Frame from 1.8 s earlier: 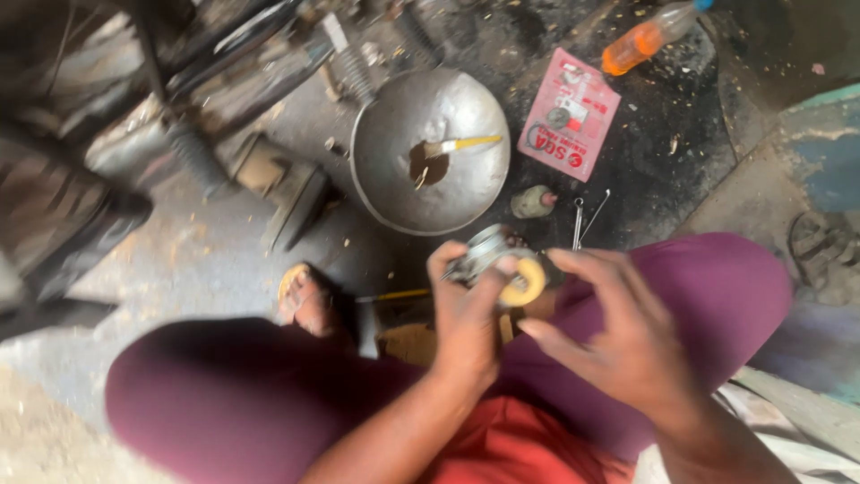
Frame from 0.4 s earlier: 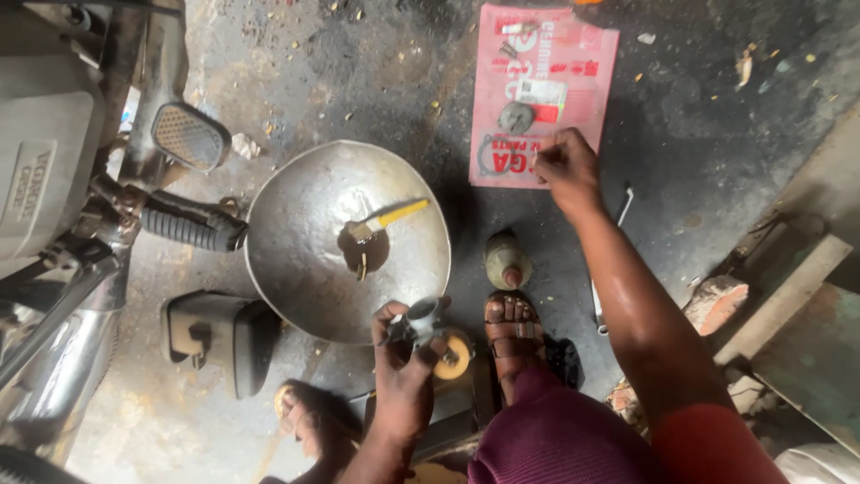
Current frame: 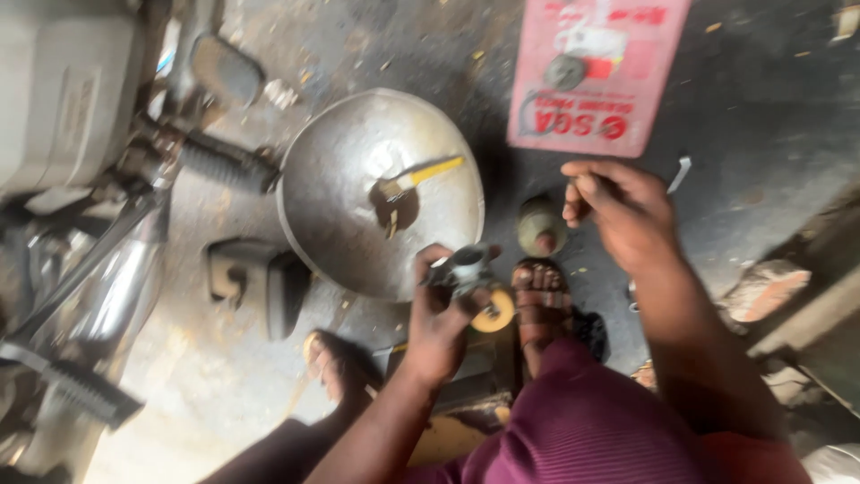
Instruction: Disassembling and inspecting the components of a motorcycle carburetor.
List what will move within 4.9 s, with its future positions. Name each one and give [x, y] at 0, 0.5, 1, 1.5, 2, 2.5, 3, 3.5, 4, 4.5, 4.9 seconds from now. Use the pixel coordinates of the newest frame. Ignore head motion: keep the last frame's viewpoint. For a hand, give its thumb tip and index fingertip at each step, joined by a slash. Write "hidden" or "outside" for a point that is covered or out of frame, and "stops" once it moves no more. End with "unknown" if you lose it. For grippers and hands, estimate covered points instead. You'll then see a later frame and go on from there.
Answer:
carburetor body with yellow float: [473, 285] [475, 280] [475, 277] [470, 267] [482, 275] [489, 285] [489, 286] [466, 266] [471, 261] stops
left hand: [485, 296]/[457, 256] [483, 299]/[459, 238] [483, 297]/[458, 242] [474, 275]/[447, 237] [492, 283]/[461, 241] [489, 296]/[473, 247] [488, 293]/[472, 246] [468, 272]/[440, 242] [465, 265]/[451, 239] [460, 262]/[436, 242] [451, 263]/[439, 245]
right hand: [583, 186]/[573, 176] [537, 290]/[511, 281] [524, 304]/[505, 283] [506, 315]/[506, 262] [518, 292]/[507, 271] [554, 292]/[537, 277] [524, 289]/[522, 277] [511, 298]/[502, 252] [496, 312]/[499, 239] [485, 311]/[490, 247] [484, 309]/[493, 242]

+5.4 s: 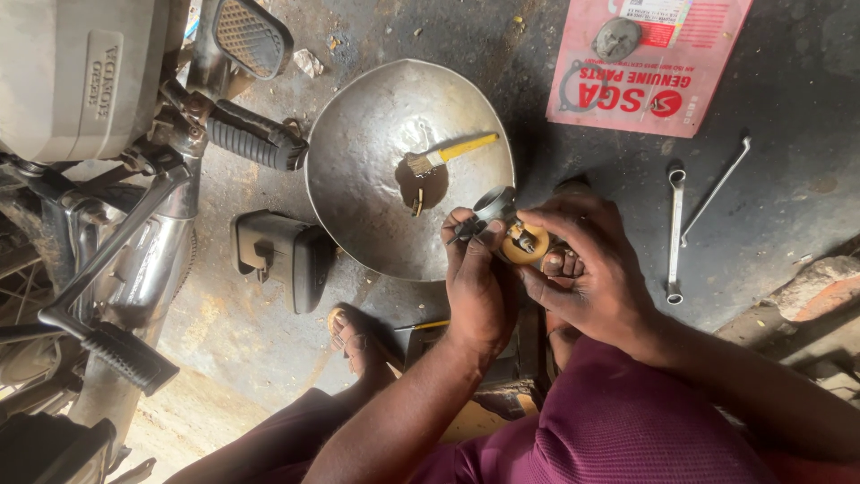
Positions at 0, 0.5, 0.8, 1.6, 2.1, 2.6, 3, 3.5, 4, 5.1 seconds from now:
carburetor body with yellow float: [505, 226] [504, 227] [481, 241] [342, 330] [347, 352] [374, 415] [403, 343] [407, 305] [406, 314] [404, 316]
screwdriver with yellow shaft and green handle: [429, 325] [429, 325] [446, 305] [464, 284] [474, 262] [440, 294] [491, 359] [448, 407] [427, 428] [418, 443]
left hand: [490, 232]/[475, 215] [488, 242]/[474, 212] [439, 231]/[462, 220] [302, 305]/[331, 294] [319, 322]/[350, 300] [344, 399]/[376, 280] [364, 311]/[387, 257] [363, 278]/[380, 262] [365, 289]/[378, 270] [362, 291]/[376, 270]
right hand: [525, 275]/[527, 216] [527, 286]/[533, 216] [619, 218]/[625, 173] [497, 294]/[479, 280] [508, 264]/[488, 250] [562, 273]/[508, 245] [638, 320]/[585, 290] [643, 408]/[542, 352] [625, 422]/[521, 362] [622, 426]/[517, 370]

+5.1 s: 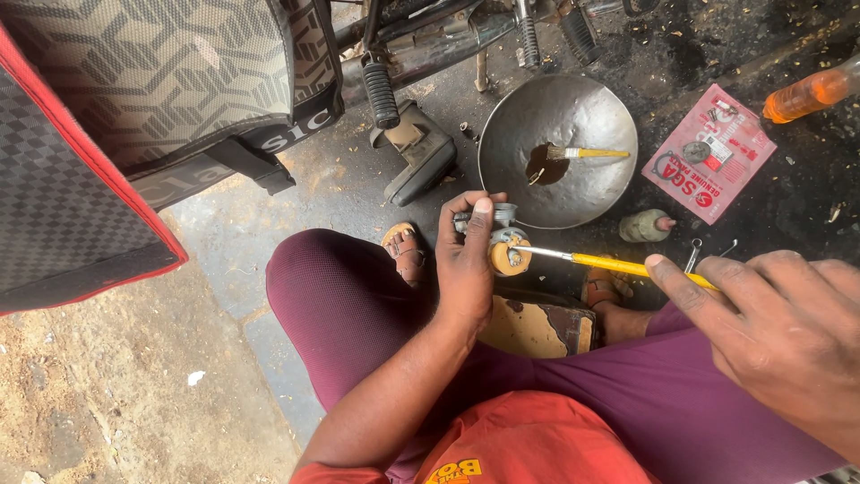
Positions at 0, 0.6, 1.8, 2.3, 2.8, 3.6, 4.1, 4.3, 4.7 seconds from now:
carburetor body with yellow float: [505, 239] [504, 239] [682, 151] [594, 104] [536, 101] [500, 155] [503, 158] [503, 158] [515, 176]
screwdriver with yellow shaft and green handle: [632, 269] [634, 274] hidden hidden hidden [625, 182] [625, 181] [629, 182] [745, 165]
left hand: [481, 206]/[486, 198] [478, 205]/[485, 196] [670, 169]/[673, 41] [559, 103]/outside [495, 72]/outside [467, 104]/[476, 103] [469, 111]/[479, 111] [469, 112]/[479, 112] [485, 128]/[498, 125]
right hand: [723, 304]/[657, 260] [718, 307]/[654, 264] [673, 273]/[626, 223] [664, 252]/[600, 220] [645, 255]/[573, 207] [719, 219]/[694, 172] [718, 224]/[690, 176] [715, 222]/[689, 176] [750, 206]/[761, 163]

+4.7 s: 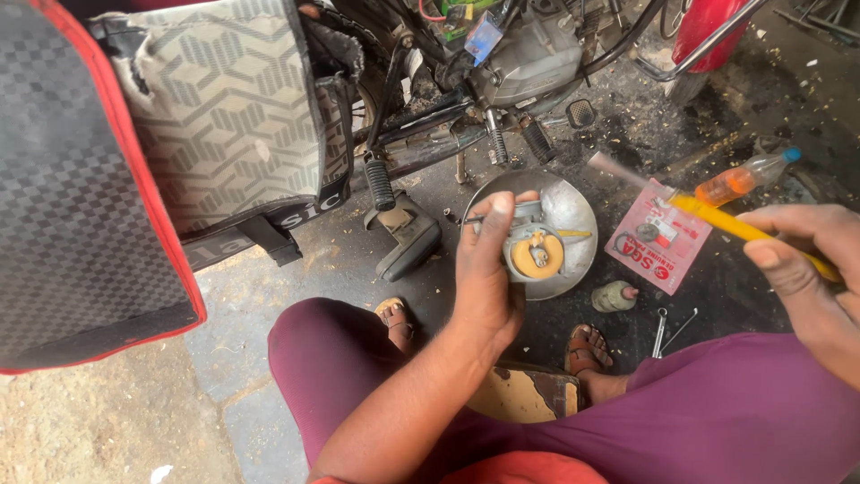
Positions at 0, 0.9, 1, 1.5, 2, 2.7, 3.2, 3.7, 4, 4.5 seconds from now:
carburetor body with yellow float: [531, 242] [543, 245] [531, 263] [541, 262] [538, 263] [683, 263] [785, 269] [642, 286] [551, 238] [509, 224]
grey metal float bowl: [646, 231] [646, 231] [646, 231] [684, 110] [743, 82] outside outside outside outside outside
screwdriver with yellow shaft and green handle: [732, 226] [765, 192] [701, 212] [749, 205] stops
left hand: [501, 203]/[510, 200] [506, 209]/[531, 207] [487, 223]/[525, 225] [505, 228]/[530, 237] [505, 226]/[531, 232] [697, 270]/[698, 185] [796, 298]/[810, 151] [652, 226]/[665, 260] [520, 179]/[559, 201] [473, 162]/[519, 181]
right hand: [745, 256]/[746, 219] [727, 241]/[725, 232] [663, 242]/[667, 238] [589, 194]/[604, 165] [642, 188]/[647, 157] [834, 254]/[841, 166] [820, 252]/outside [856, 297]/outside [814, 307]/outside outside

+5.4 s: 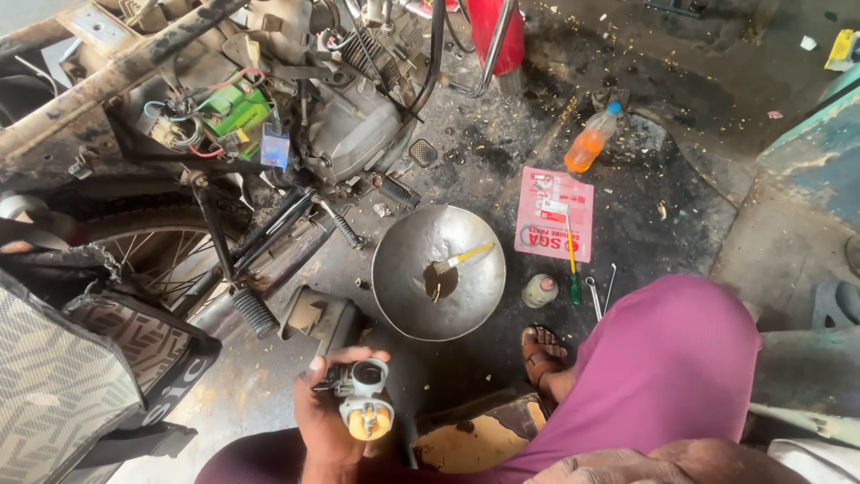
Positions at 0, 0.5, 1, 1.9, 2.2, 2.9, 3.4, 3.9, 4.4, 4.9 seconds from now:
carburetor body with yellow float: [364, 399] [379, 400] [388, 398] [458, 434] [393, 367] [449, 386] [447, 386] [445, 385] [446, 383] [457, 375]
grey metal float bowl: [550, 366] [562, 375] [543, 312] [507, 379] [518, 376] [476, 369] [459, 386] [449, 395] [455, 393] [457, 386]
left hand: [315, 361]/[361, 353] [326, 359]/[380, 353] [327, 362]/[392, 350] [413, 354]/[487, 391] [330, 347]/[398, 324] [392, 376]/[434, 350] [406, 375]/[438, 350] [410, 377]/[436, 353] [411, 376]/[437, 350] [417, 371]/[440, 344]
right hand: outside/[730, 378] [591, 394]/[534, 304] [585, 327]/[522, 281] [526, 405]/[503, 351] [536, 411]/[507, 350] [493, 395]/[474, 337] [471, 408]/[452, 363] [463, 422]/[440, 380] [463, 419]/[439, 371] [462, 411]/[439, 365]

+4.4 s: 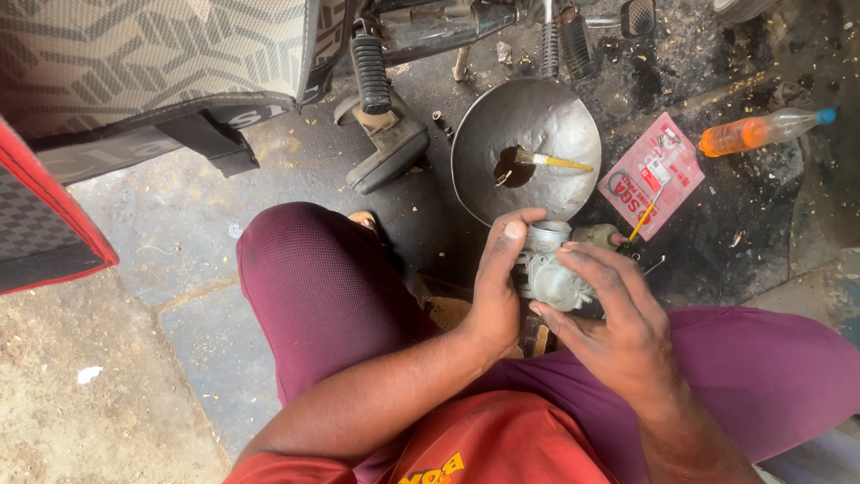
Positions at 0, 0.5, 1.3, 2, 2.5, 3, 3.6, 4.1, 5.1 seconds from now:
carburetor body with yellow float: [542, 259] [551, 257] [551, 247] [531, 229] [537, 239] [525, 239] [531, 237] [576, 220] [669, 280]
grey metal float bowl: [559, 281] [569, 277] [566, 271] [533, 247] [538, 256] [528, 257] [535, 256] [574, 271] [678, 311]
left hand: [510, 227]/[544, 215] [521, 226]/[537, 206] [584, 293]/[529, 210] [548, 245]/[521, 201] [571, 251]/[495, 193] [562, 223]/[475, 196] [570, 242]/[483, 195] [604, 245]/[548, 169] [713, 334]/[648, 218]
right hand: [538, 307]/[567, 250] [544, 300]/[574, 245] [548, 294]/[605, 234] [848, 272]/outside [704, 164]/[706, 159] [669, 162]/[670, 161] [603, 172]/[611, 161] [665, 160]/[670, 156] [721, 293]/[732, 276]

